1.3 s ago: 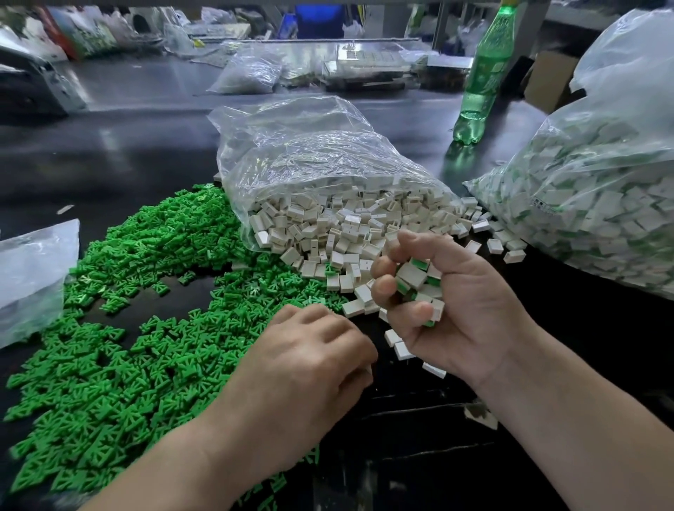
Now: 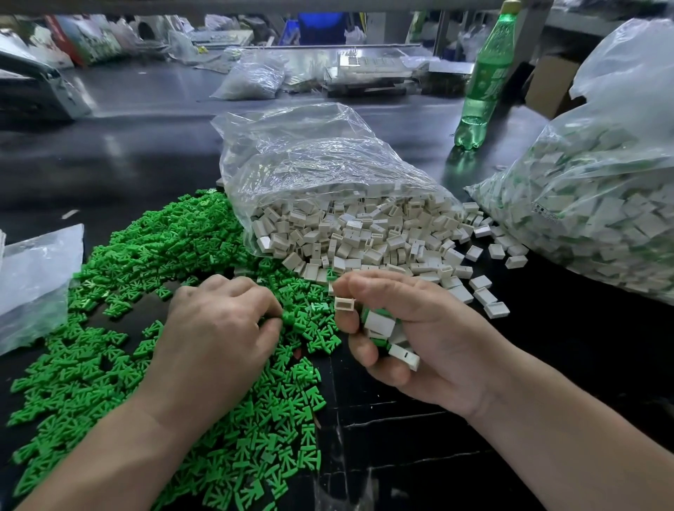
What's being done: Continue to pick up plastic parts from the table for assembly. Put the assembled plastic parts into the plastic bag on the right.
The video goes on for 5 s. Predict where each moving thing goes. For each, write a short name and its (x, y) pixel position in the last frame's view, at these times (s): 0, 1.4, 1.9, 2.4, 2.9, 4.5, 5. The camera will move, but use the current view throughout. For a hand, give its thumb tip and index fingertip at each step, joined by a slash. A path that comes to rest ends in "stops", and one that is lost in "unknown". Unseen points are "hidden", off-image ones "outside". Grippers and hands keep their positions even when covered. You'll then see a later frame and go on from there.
handful of assembled white and green parts: (386, 335) (378, 358) (379, 360) (374, 368) (372, 366) hidden hidden
white plastic housing: (344, 305) (332, 313) (326, 313) (322, 331) hidden hidden hidden
left hand: (280, 317)/(278, 325) (319, 328)/(319, 300) (316, 309)/(328, 300) (317, 308)/(331, 320) (327, 322)/(331, 313) unknown
right hand: (343, 291)/(332, 291) (321, 316)/(326, 325) (328, 316)/(323, 326) (320, 325)/(313, 336) (320, 324)/(306, 335) unknown

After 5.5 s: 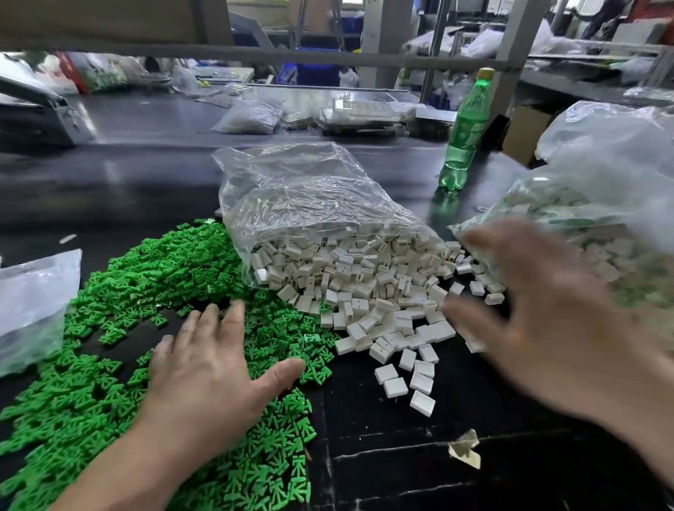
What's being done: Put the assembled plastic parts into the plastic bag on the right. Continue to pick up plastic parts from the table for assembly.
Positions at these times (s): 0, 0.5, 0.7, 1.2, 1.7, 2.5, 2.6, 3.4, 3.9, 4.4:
white plastic housing: hidden hidden hidden hidden (331, 324) hidden hidden (326, 331) (325, 338) (319, 345)
green plastic clip: hidden hidden hidden hidden (292, 323) (302, 327) (301, 329) (316, 340) (314, 343) (312, 346)

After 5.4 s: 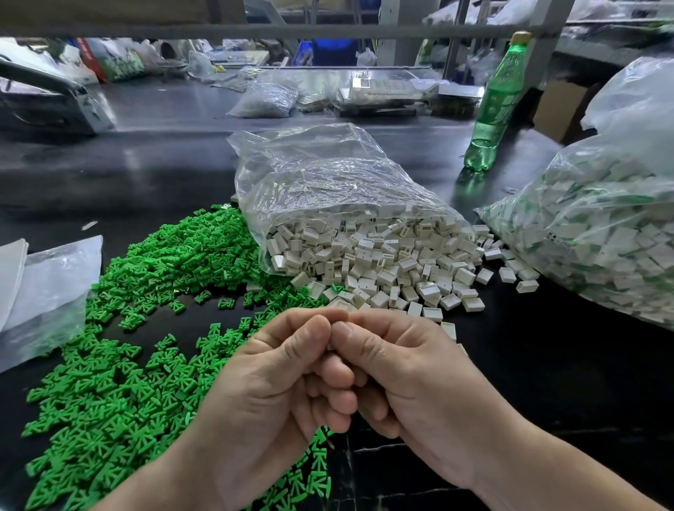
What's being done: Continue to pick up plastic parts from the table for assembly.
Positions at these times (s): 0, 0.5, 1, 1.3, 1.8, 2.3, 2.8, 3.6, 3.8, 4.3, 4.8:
white plastic housing: hidden hidden (337, 327) (400, 342) (395, 350) (391, 357) (386, 364) hidden hidden hidden (386, 376)
green plastic clip: hidden hidden (330, 327) (397, 330) (391, 340) (385, 348) (380, 357) hidden hidden hidden (381, 373)
white plastic housing: hidden hidden hidden hidden hidden hidden (359, 329) (350, 322) (343, 325) (338, 331) (339, 336)
green plastic clip: hidden hidden hidden hidden hidden hidden hidden (308, 316) (309, 314) (317, 325) (327, 337)
left hand: (338, 336)/(352, 316) (339, 344)/(348, 319) (308, 315)/(324, 303) (345, 363)/(332, 333) (335, 370)/(331, 357) (318, 342)/(310, 332) (311, 316)/(316, 297) (314, 331)/(316, 312) (320, 326)/(312, 312) (325, 335)/(325, 313) (327, 328)/(351, 315)
right hand: (327, 325)/(305, 341) (329, 325)/(305, 340) (334, 324)/(330, 352) (380, 303)/(381, 307) (341, 351)/(335, 345) (338, 333)/(336, 328) (346, 346)/(336, 331) (336, 336)/(326, 326) (339, 334)/(325, 325) (334, 335)/(326, 344) (343, 335)/(343, 365)

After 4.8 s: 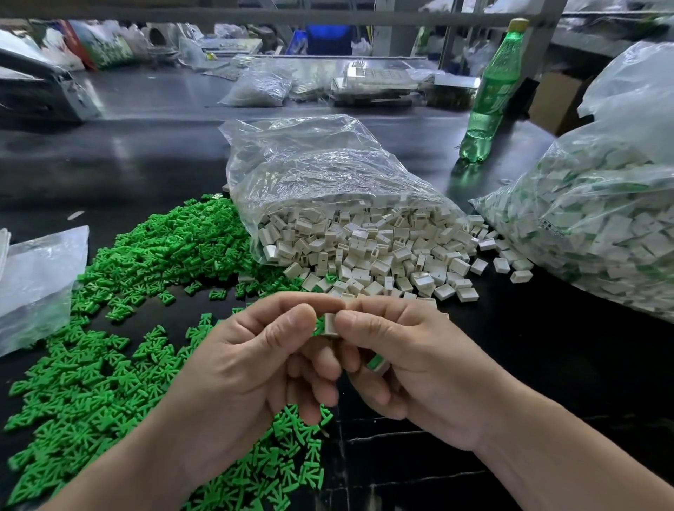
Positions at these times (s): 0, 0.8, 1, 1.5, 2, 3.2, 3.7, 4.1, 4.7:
green plastic clip: (374, 361) (375, 352) (375, 349) (376, 343) hidden hidden hidden hidden hidden
white plastic housing: (331, 325) (348, 319) (352, 318) (363, 315) hidden hidden hidden hidden hidden
green plastic clip: (319, 326) (335, 318) (339, 316) (349, 312) hidden hidden hidden hidden hidden
white plastic housing: hidden hidden hidden hidden hidden hidden hidden (358, 328) (333, 313)
left hand: (319, 315)/(343, 304) (334, 336)/(340, 316) (331, 337)/(336, 318) (301, 308)/(310, 300) (326, 353)/(317, 323) (341, 325)/(332, 328) (315, 306)/(317, 305) (315, 314)/(310, 304) (311, 319)/(314, 308)
right hand: (335, 323)/(335, 353) (325, 323)/(310, 338) (324, 326)/(318, 346) (357, 315)/(359, 320) (323, 347)/(325, 316) (355, 328)/(354, 329) (344, 304)/(335, 310) (344, 297)/(351, 324) (334, 318)/(329, 332)

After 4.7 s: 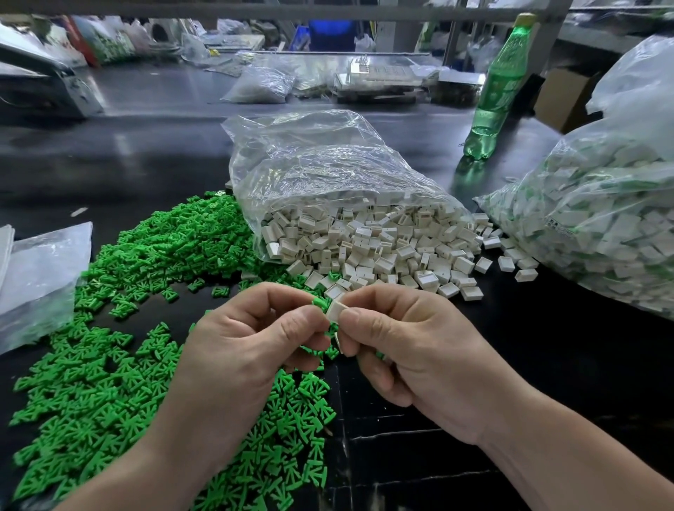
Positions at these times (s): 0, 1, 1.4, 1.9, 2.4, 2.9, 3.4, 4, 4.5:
white plastic housing: (337, 311) (332, 320) (330, 334) (330, 321) (354, 313) (380, 304) hidden hidden hidden
green plastic clip: (319, 303) hidden hidden (323, 319) (346, 310) (370, 300) hidden hidden hidden
white plastic housing: hidden hidden hidden hidden hidden (347, 342) hidden hidden (358, 318)
left hand: (315, 317)/(318, 306) (318, 315)/(319, 318) (317, 323)/(319, 341) (319, 304)/(347, 303) (324, 351)/(351, 333) (309, 291)/(336, 288) (344, 359)/(350, 346) (363, 347)/(339, 286) (302, 337)/(295, 326)
right hand: (339, 316)/(333, 331) (333, 319)/(340, 344) (330, 333)/(338, 356) (336, 321)/(338, 346) (325, 331)/(317, 350) (372, 321)/(373, 323) (345, 319)/(349, 334) (336, 310)/(335, 337) (351, 308)/(339, 309)

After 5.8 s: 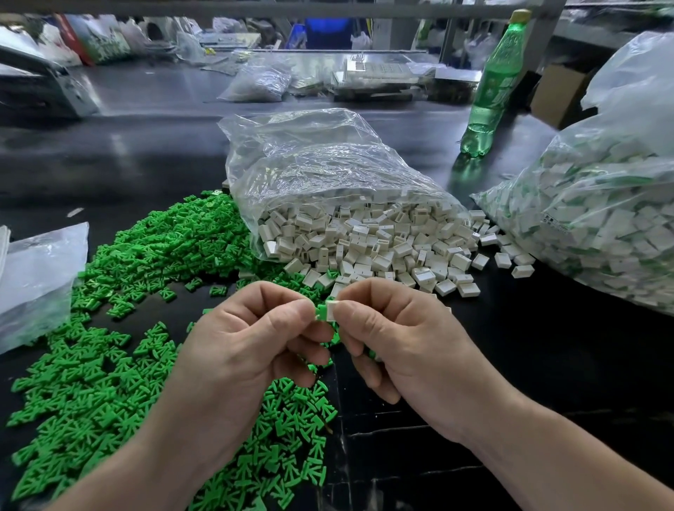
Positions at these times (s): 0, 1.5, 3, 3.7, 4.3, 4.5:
white plastic housing: hidden hidden hidden (342, 309) (361, 316) (370, 307)
left hand: (307, 314)/(313, 315) (271, 278)/(345, 354) (366, 367)/(379, 313) (343, 330)/(348, 289) (335, 314)/(311, 291) (300, 325)/(274, 307)
right hand: (334, 307)/(333, 327) (267, 382)/(261, 408) (390, 259)/(394, 265) (331, 318)/(332, 329) (352, 311)/(335, 323) (368, 302)/(334, 303)

